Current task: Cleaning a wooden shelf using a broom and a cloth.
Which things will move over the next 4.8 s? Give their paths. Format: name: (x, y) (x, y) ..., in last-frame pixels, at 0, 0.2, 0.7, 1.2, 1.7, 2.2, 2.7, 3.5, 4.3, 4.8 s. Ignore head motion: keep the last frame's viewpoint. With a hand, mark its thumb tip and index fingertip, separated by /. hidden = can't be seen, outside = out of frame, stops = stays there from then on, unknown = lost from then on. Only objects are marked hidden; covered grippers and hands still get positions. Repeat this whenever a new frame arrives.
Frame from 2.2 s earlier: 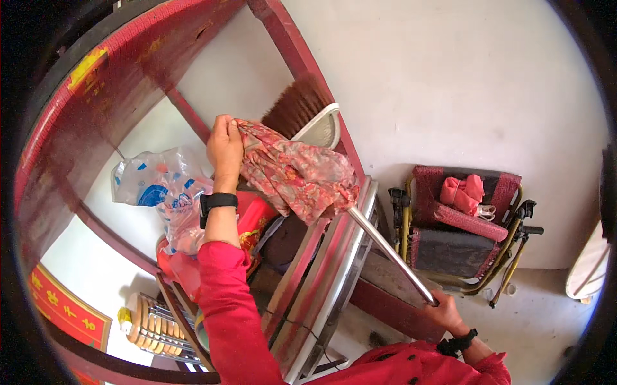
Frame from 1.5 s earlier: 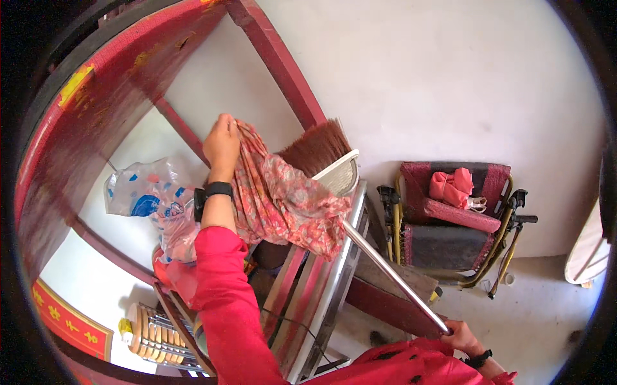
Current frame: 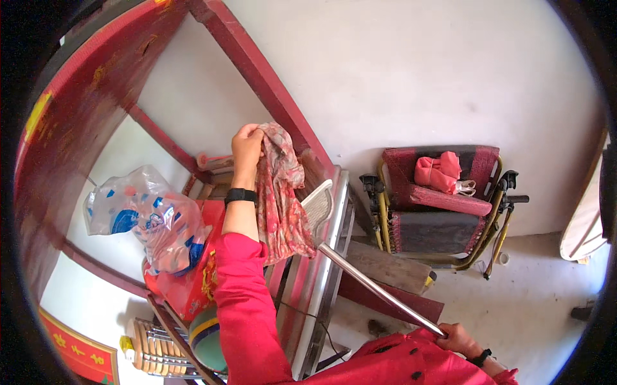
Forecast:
broom with metal handle and brown bristles: (325, 249) (321, 255) (330, 252) (288, 181) (168, 211) (112, 252) (98, 257) (91, 234) (88, 228) (85, 230)
red floral cloth: (280, 197) (289, 202) (255, 216) (218, 184) (129, 248) (89, 285) (82, 281) (83, 249) (80, 239) (78, 246)
left hand: (259, 129)/(260, 128) (283, 135)/(284, 126) (349, 209)/(356, 206) (340, 231)/(353, 230) (242, 228)/(245, 219) (145, 244)/(148, 239) (121, 244)/(123, 240) (131, 234)/(134, 236) (122, 232)/(120, 230) (124, 237)/(121, 234)
right hand: (436, 342)/(437, 336) (435, 342)/(437, 337) (439, 329)/(437, 324) (427, 295)/(427, 292) (386, 291)/(380, 278) (396, 302)/(387, 283) (380, 315)/(373, 299) (271, 305)/(266, 292) (230, 303)/(226, 289) (244, 311)/(240, 295)

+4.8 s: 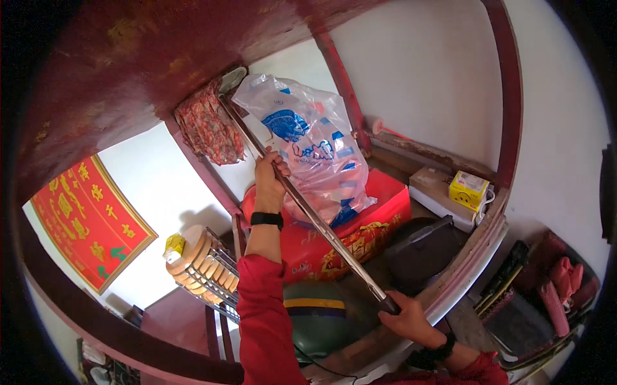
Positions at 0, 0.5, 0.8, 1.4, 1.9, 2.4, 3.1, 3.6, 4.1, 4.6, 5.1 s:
broom with metal handle and brown bristles: (232, 114) (228, 112) (223, 118) (197, 134) (178, 145) (199, 145) (451, 240) (460, 223) (454, 114) (405, 99) (329, 94)
red floral cloth: (208, 125) (203, 128) (192, 138) (144, 177) (125, 205) (136, 205) (316, 204) (385, 164) (387, 96) (360, 76) (292, 66)
left hand: (276, 151)/(271, 146) (290, 168)/(282, 160) (306, 188)/(294, 177) (368, 273)/(344, 256) (432, 352)/(407, 327) (468, 379)/(456, 363) (513, 378)/(515, 361) (512, 364)/(511, 348) (525, 293)/(522, 277) (458, 196)/(453, 186) (370, 145)/(370, 147)
right hand: (380, 314)/(384, 294) (408, 342)/(409, 322) (430, 358)/(430, 340) outside/(462, 374) outside/(463, 378) (463, 384)/(464, 377) outside outside outside/(487, 384) (463, 358)/(470, 351) (429, 328)/(432, 319)

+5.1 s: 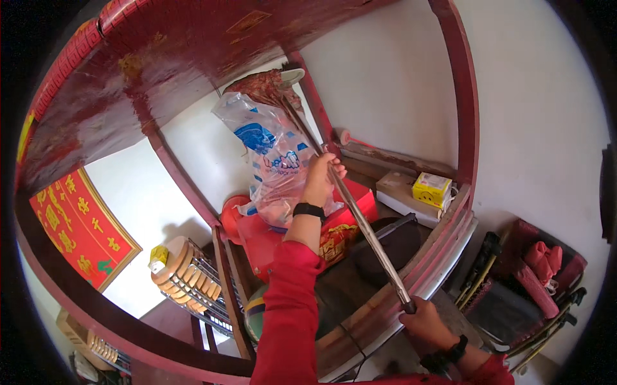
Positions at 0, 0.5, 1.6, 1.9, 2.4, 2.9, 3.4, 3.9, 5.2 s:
broom with metal handle and brown bristles: (292, 112) (271, 110) (288, 95) (293, 91) (321, 101) (318, 86) (413, 139) (469, 177) (489, 215)
red floral cloth: (260, 89) (240, 96) (262, 79) (258, 74) (251, 75) (233, 98) (279, 91) (389, 149) (457, 196)
left hand: (332, 154)/(331, 156) (302, 143)/(302, 144) (329, 153)/(324, 152) (347, 170)/(339, 164) (429, 235)/(410, 213) (483, 305)/(470, 283) (515, 350)/(516, 330) (532, 345)/(537, 335) (421, 207)/(392, 192)
right hand: (400, 316)/(402, 309) (368, 293)/(369, 289) (406, 325)/(407, 315) (428, 342)/(428, 333) (460, 359)/(461, 356) (464, 368)/(463, 365) (471, 378)/(472, 375) outside/(485, 382) (503, 363)/(505, 361)

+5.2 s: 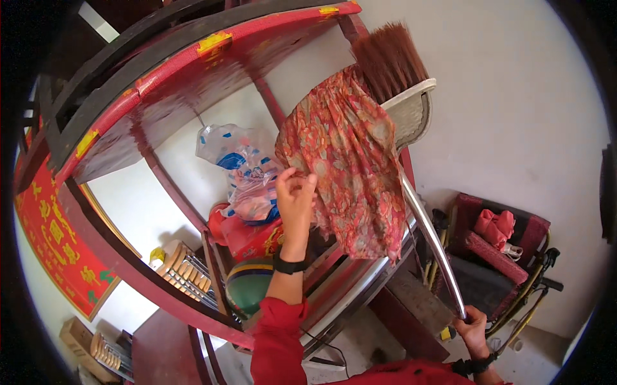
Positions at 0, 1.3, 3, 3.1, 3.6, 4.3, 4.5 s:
broom with metal handle and brown bristles: (406, 187) (358, 244) (319, 269) (312, 272) (305, 283) (297, 299) (295, 302)
red floral cloth: (345, 168) (180, 164) (180, 174) (168, 187) (134, 225) (156, 227) (163, 222)
left hand: (311, 176)/(298, 171) (111, 81)/(114, 78) (164, 68)/(147, 62) (142, 81)/(127, 75) (100, 123)/(82, 120) (114, 117)/(98, 112) (122, 106)/(103, 104)
right hand: (455, 320)/(457, 318) (450, 333)/(454, 335) (414, 339)/(416, 337) (411, 340)/(412, 337) (411, 344)/(407, 337) (411, 348)/(408, 344) (411, 349)/(408, 345)

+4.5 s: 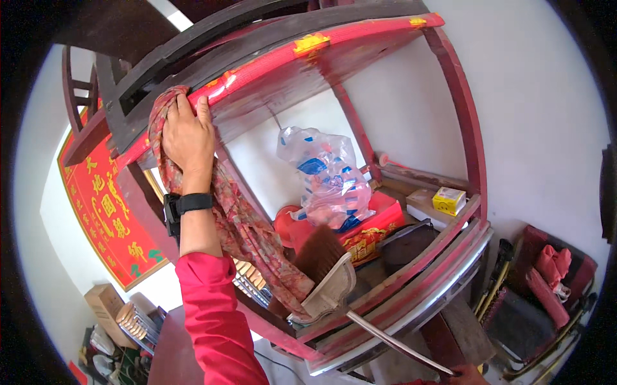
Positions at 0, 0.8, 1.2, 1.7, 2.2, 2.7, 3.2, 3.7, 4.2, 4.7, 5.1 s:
broom with metal handle and brown bristles: (354, 317) (386, 295) (394, 296) (417, 284) (444, 248) (501, 206) (515, 199) (472, 239) (472, 184) (468, 66) (430, 29)
red floral cloth: (241, 221) (281, 198) (315, 181) (337, 158) (374, 133) (396, 147) (414, 154) (422, 121) (448, 181) (426, 83) (405, 57)
left hand: (205, 97)/(181, 92) (248, 58)/(219, 41) (295, 35)/(262, 25) (336, 34)/(298, 19) (375, 31)/(349, 13) (369, 25)/(343, 8) (362, 48)/(361, 42) (418, 53)/(415, 44) (479, 133)/(479, 121) (480, 146)/(478, 136) (491, 93)/(487, 100)
right hand: (451, 379)/(449, 375) (462, 377)/(460, 372) (468, 380)/(469, 372) (482, 374)/(481, 368) (487, 357)/(487, 357) (510, 348)/(510, 347) (511, 348)/(512, 343) (511, 354)/(515, 347) (520, 320)/(526, 310) (533, 242)/(540, 229) (512, 188)/(517, 176)

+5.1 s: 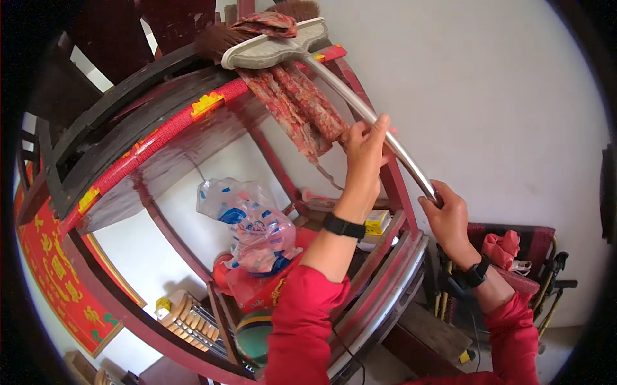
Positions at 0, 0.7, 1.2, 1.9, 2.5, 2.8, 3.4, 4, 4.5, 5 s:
broom with metal handle and brown bristles: (318, 67) (286, 79) (210, 120) (110, 208) (104, 233) (104, 233) (160, 176) (221, 122) (284, 95) (319, 75)
red floral cloth: (294, 101) (289, 101) (236, 127) (144, 202) (156, 210) (148, 215) (149, 215) (175, 181) (215, 154) (261, 122)
left hand: (383, 118)/(383, 124) (346, 112)/(344, 121) (283, 166)/(282, 170) (168, 268)/(174, 268) (165, 297)/(172, 300) (168, 296)/(174, 300) (229, 244)/(238, 248) (293, 172)/(297, 177) (373, 166)/(365, 162) (386, 138)/(381, 136)
right hand: (424, 201)/(429, 188) (440, 256)/(442, 246) (401, 304)/(405, 293) (332, 372)/(338, 361) outside/(331, 377) outside/(336, 379) (364, 365)/(368, 352) (428, 339)/(432, 330) (451, 311)/(453, 304) (445, 291)/(449, 291)

